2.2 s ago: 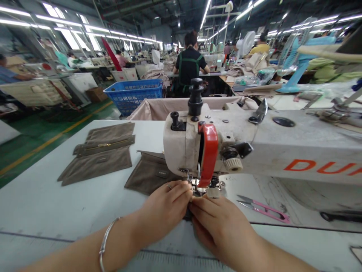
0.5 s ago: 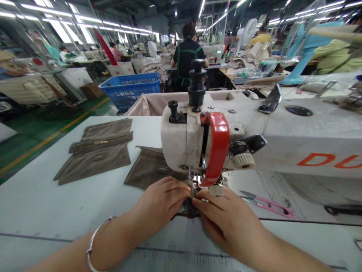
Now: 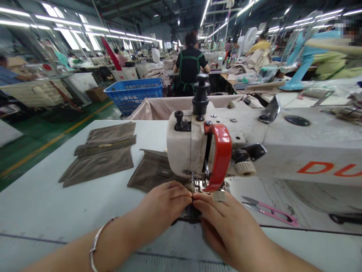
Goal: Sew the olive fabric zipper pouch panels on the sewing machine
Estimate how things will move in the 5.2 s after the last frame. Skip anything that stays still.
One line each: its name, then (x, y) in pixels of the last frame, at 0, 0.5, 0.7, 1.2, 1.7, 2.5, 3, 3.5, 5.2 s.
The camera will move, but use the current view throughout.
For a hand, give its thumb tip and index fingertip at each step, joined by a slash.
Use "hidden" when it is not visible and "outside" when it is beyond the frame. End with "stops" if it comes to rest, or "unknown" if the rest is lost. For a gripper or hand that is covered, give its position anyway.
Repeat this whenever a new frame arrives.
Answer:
olive zipper pouch panel: (158, 177) (156, 167) (156, 166) (155, 166) (145, 178) (161, 244) (167, 225) (162, 227) (170, 219)
left hand: (192, 203)/(196, 204) (188, 189)/(193, 192) (186, 185)/(191, 187) (185, 181)/(189, 185) unknown
right hand: (209, 220)/(192, 207) (206, 209)/(193, 193) (205, 206)/(193, 189) (203, 206)/(193, 191) (203, 210)/(192, 196) (202, 215)/(189, 199) (207, 216)/(195, 209) (199, 218)/(192, 211) outside

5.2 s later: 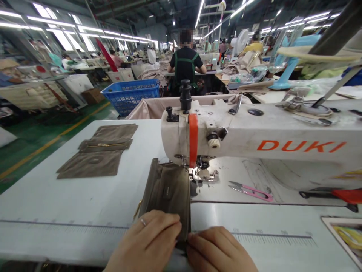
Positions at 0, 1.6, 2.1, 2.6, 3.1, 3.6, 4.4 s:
olive zipper pouch panel: (167, 200) (166, 198) (165, 191) (167, 190) (166, 188) (166, 179) (162, 158)
left hand: (174, 237)/(184, 229) (178, 238)/(186, 230) (182, 224)/(187, 222) (184, 226)/(189, 227) (183, 226)/(190, 231) (179, 212)/(189, 214) (182, 178)/(187, 182)

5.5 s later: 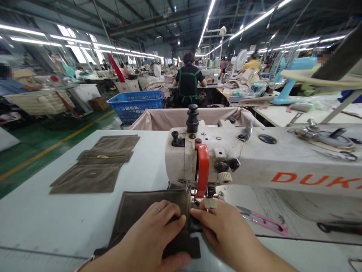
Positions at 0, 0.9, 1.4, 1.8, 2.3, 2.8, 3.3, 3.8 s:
olive zipper pouch panel: (148, 215) (152, 206) (155, 190) (156, 186) (154, 192) (155, 180) stops
left hand: (188, 261)/(188, 224) (184, 238)/(194, 228) (184, 215)/(194, 207) (182, 212)/(187, 209) (185, 210)/(190, 213) (186, 196)/(190, 199) stops
right hand: (204, 222)/(190, 216) (205, 225)/(188, 218) (207, 218)/(193, 211) (207, 204)/(211, 213) (198, 214)/(191, 214) (199, 204)/(189, 199) (200, 201)/(191, 198) (200, 200)/(191, 199)

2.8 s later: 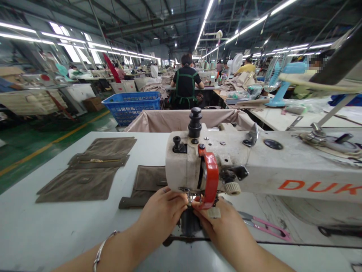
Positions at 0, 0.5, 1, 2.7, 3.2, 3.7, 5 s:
olive zipper pouch panel: (93, 168) (93, 168) (93, 168) (93, 168) (91, 164) (89, 267) hidden
left hand: (186, 202)/(190, 205) (185, 200)/(189, 203) (184, 200)/(189, 202) outside (103, 188)/(101, 185) (126, 256)/(140, 238) outside

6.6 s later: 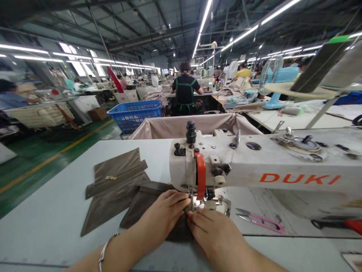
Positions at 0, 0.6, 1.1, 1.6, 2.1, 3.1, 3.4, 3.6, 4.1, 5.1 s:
olive zipper pouch panel: (157, 208) (156, 209) (156, 209) (157, 213) (159, 212) (158, 210) (154, 209) (156, 205) (161, 198) (159, 196)
olive zipper pouch panel: (115, 187) (115, 187) (115, 187) (115, 187) (102, 179) (92, 187) stops
left hand: (181, 211)/(194, 203) (178, 211)/(192, 204) (180, 212)/(192, 206) (167, 201)/(176, 195) (109, 181)/(111, 171) (179, 215)/(192, 207) (184, 230)/(200, 219) (186, 229)/(201, 217) (185, 229)/(196, 225) (191, 224)/(195, 230)
right hand: (191, 227)/(185, 223) (193, 231)/(184, 223) (194, 229)/(184, 221) (196, 230)/(185, 223) (203, 233)/(187, 223) (201, 239)/(199, 234) (195, 243)/(196, 250) (195, 245)/(191, 248) (203, 242)/(196, 249) (208, 237)/(195, 236)

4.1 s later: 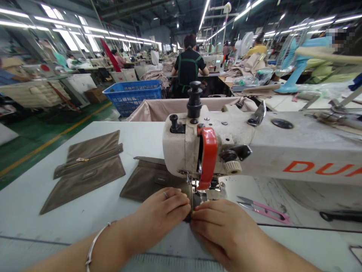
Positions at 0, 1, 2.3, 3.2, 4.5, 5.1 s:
olive zipper pouch panel: (156, 184) (155, 182) (154, 165) (159, 234) (164, 228) (168, 230)
left hand: (181, 215)/(194, 211) (188, 211)/(192, 216) (184, 182)/(189, 184) (175, 194)/(189, 197) (137, 210)/(140, 203) outside
right hand: (200, 230)/(192, 235) (205, 224)/(192, 222) (201, 210)/(191, 194) (200, 223)/(181, 202) (187, 244)/(191, 251) outside

